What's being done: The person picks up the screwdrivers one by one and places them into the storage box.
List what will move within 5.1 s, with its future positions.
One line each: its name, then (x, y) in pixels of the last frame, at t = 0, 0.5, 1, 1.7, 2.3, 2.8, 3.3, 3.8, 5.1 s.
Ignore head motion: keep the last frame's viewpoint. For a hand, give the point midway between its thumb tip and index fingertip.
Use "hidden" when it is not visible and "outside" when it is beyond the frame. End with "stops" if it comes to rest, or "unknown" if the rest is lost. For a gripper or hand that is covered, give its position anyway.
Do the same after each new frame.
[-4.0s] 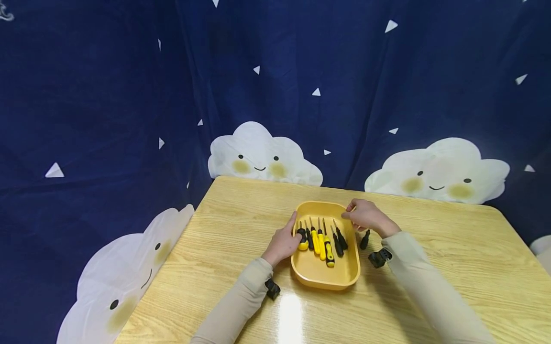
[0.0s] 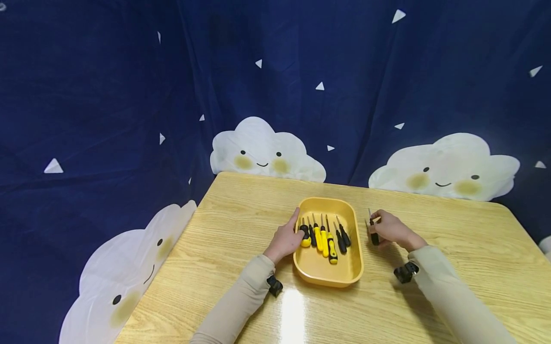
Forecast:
short black-handled screwdriver: (374, 232) (369, 226) (362, 223) (347, 220) (337, 219) (332, 218) (326, 220) (325, 226) hidden
right hand: (371, 224) (367, 217) (362, 214) (347, 212) (336, 210) (332, 210) (327, 212) (325, 218) unknown

